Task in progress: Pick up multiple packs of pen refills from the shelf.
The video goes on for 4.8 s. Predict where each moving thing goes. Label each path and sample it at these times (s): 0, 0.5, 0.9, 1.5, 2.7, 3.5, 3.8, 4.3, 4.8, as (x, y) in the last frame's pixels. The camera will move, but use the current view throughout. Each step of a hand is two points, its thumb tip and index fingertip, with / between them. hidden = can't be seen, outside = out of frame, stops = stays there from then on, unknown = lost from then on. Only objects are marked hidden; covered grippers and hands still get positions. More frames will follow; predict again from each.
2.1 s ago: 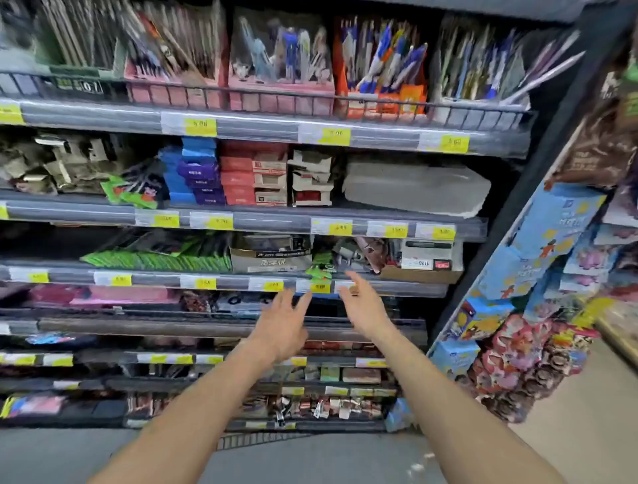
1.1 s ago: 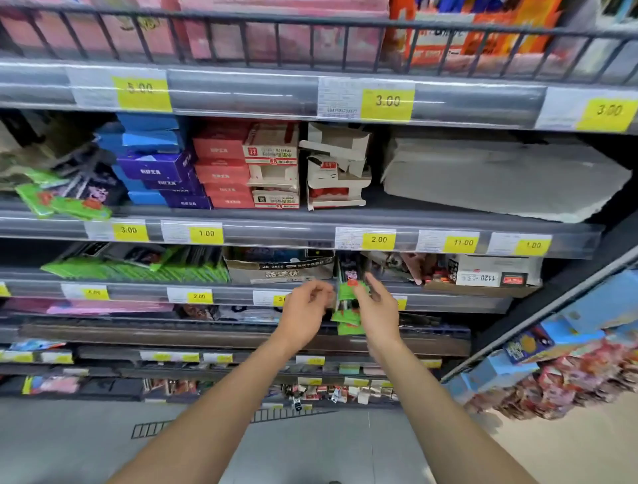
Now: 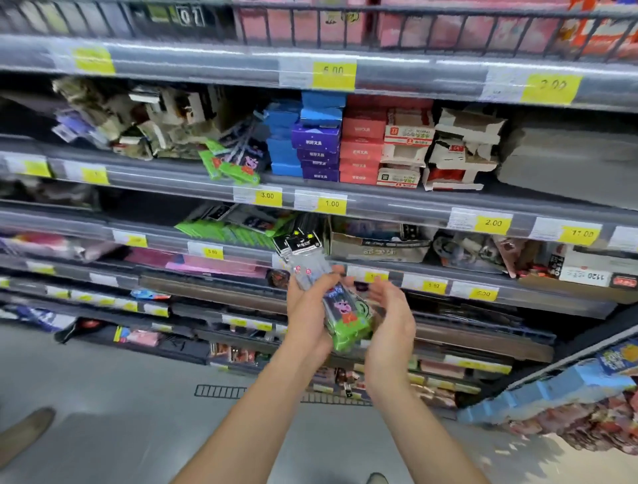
bunch of green pen refill packs: (327, 294) (207, 252) (181, 227) (166, 209) (183, 224) (175, 262) (166, 260) (158, 222) (173, 214)
small bunch of green pen refill packs: (235, 157) (235, 157) (235, 157) (243, 135) hidden hidden hidden hidden hidden
left hand: (343, 278)/(334, 267) (241, 271)/(241, 268) (201, 230)/(211, 232) (184, 218)/(189, 219) (190, 218)/(225, 234) (182, 266)/(199, 262) (165, 273)/(181, 263) (160, 210)/(151, 207) (171, 204)/(171, 203)
right hand: (383, 287)/(367, 281) (235, 280)/(239, 257) (220, 185)/(244, 165) (237, 169)/(239, 151) (183, 257)/(196, 228) (167, 292)/(182, 263) (174, 269)/(177, 250) (185, 239)/(177, 229) (196, 242)/(191, 234)

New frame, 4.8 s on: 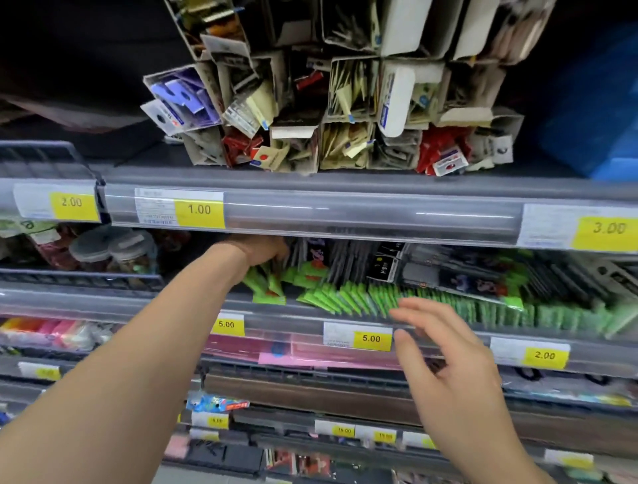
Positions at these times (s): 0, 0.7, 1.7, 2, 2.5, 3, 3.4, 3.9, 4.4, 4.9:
bunch of green pen refill packs: (279, 274) (318, 273) (422, 286) (429, 300) (436, 301) (422, 280) (419, 274) (435, 272) stops
left hand: (278, 258)/(283, 256) (343, 248)/(301, 248) (455, 284)/(489, 299) (435, 294)/(457, 302) (447, 259)/(453, 278) (294, 238)/(284, 243) (326, 225)/(324, 223) (344, 246)/(320, 243) (370, 258)/(326, 241) (363, 263)/(334, 240)
right hand: (400, 334)/(385, 318) (434, 316)/(425, 292) (475, 305)/(444, 278) (512, 316)/(469, 294) (470, 286)/(439, 272) (418, 303)/(429, 267) (423, 295)/(428, 263) (485, 287)/(499, 280) (516, 292)/(538, 290) (493, 302)/(524, 281)

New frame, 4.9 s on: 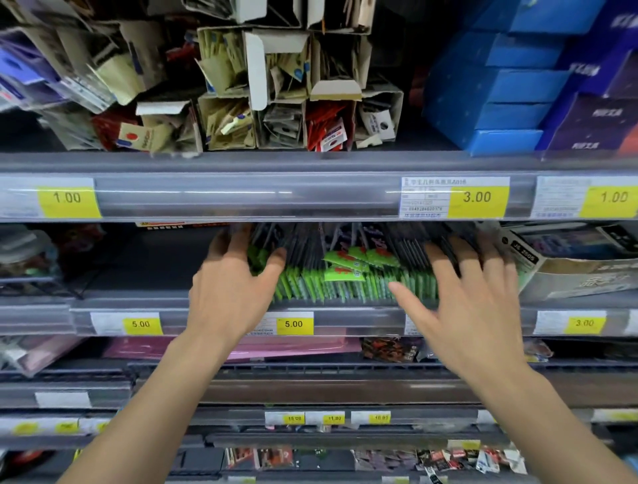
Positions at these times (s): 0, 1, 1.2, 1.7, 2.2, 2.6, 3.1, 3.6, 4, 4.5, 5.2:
bunch of green pen refill packs: (354, 253) (322, 270) (307, 273) (309, 288) (262, 316) (164, 343) (122, 330) (154, 293) (160, 290) (137, 303) (120, 332)
left hand: (280, 248)/(253, 227) (334, 248)/(347, 270) (330, 263)/(338, 275) (328, 291)/(336, 296) (256, 293)/(296, 303) (218, 326)/(230, 331) (160, 309)/(179, 305) (183, 276)/(185, 279) (163, 245)/(219, 270) (161, 267)/(196, 296) (107, 317)/(203, 321)
right hand: (400, 276)/(434, 255) (349, 291)/(337, 267) (322, 311)/(326, 292) (365, 285)/(346, 294) (295, 355)/(300, 403) (195, 379)/(218, 421) (233, 258)/(265, 250) (248, 264)/(255, 265) (194, 278)/(201, 263) (129, 350)/(158, 297) (96, 419)/(151, 339)

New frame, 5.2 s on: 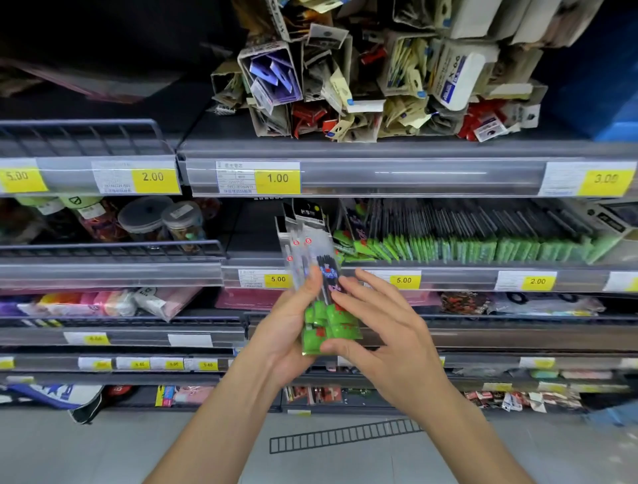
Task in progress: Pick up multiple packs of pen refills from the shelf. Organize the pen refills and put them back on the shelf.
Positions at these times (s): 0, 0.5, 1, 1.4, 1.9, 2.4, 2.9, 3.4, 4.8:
bunch of green pen refill packs: (317, 281) (403, 328) outside hidden outside outside outside outside outside
left hand: (332, 269)/(349, 276) (446, 323)/(434, 325) unknown
right hand: (323, 339)/(333, 287) (401, 455)/(431, 353) unknown

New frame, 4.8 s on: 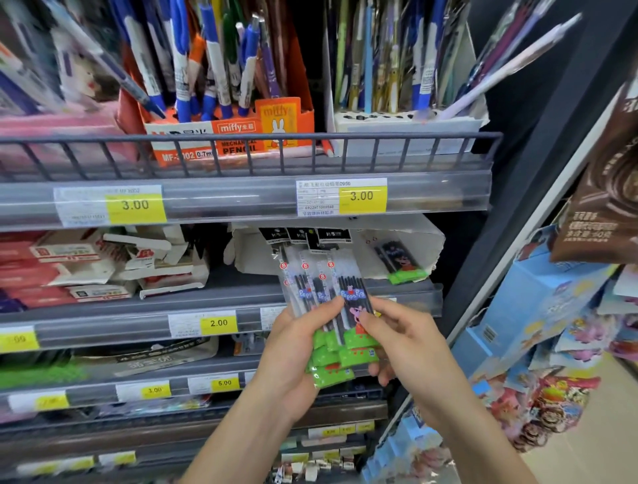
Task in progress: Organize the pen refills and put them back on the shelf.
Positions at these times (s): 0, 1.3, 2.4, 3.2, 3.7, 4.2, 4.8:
bunch of green pen refill packs: (324, 301) (312, 313) (304, 320) (306, 321) (307, 323) (309, 308) (293, 311)
green pen refill pack: hidden hidden (350, 291) (365, 260) stops
left hand: (344, 302)/(348, 298) (342, 308)/(349, 308) (329, 304)/(330, 301) (326, 308)/(328, 308) (322, 304)/(331, 312) (313, 298)/(321, 294) (297, 304)/(299, 296)
right hand: (359, 306)/(350, 292) (408, 280)/(430, 266) (365, 310)/(356, 313) (379, 255)/(380, 260) (359, 265)/(375, 272) (332, 305)/(324, 286) (353, 270)/(347, 273)

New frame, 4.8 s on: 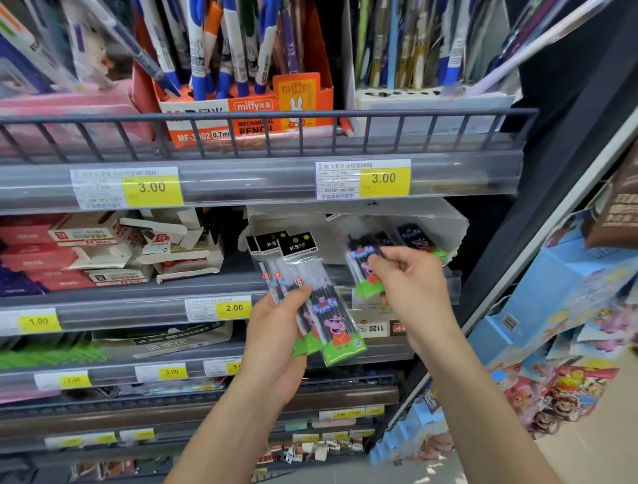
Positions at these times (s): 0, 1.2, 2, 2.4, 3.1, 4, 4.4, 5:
bunch of green pen refill packs: (309, 297) (305, 296) (302, 286) (291, 292) (274, 289) (273, 291) (284, 271) (274, 237)
green pen refill pack: (363, 261) (351, 246) stops
green pen refill pack: hidden hidden (324, 288) (325, 280) (316, 242) (316, 238) (319, 251) (321, 250)
left hand: (313, 290)/(314, 282) (310, 284)/(311, 281) (302, 283)/(321, 280) (311, 279)/(318, 286) (280, 275)/(298, 281) (275, 283)/(295, 282) (286, 260)/(267, 249) (277, 259)/(273, 268)
right hand: (370, 256)/(365, 259) (383, 264)/(389, 254) (328, 296)/(335, 263) (331, 281)/(327, 252) (316, 238)/(334, 247) (300, 252)/(321, 240) (342, 263)/(323, 258) (339, 282)/(331, 266)

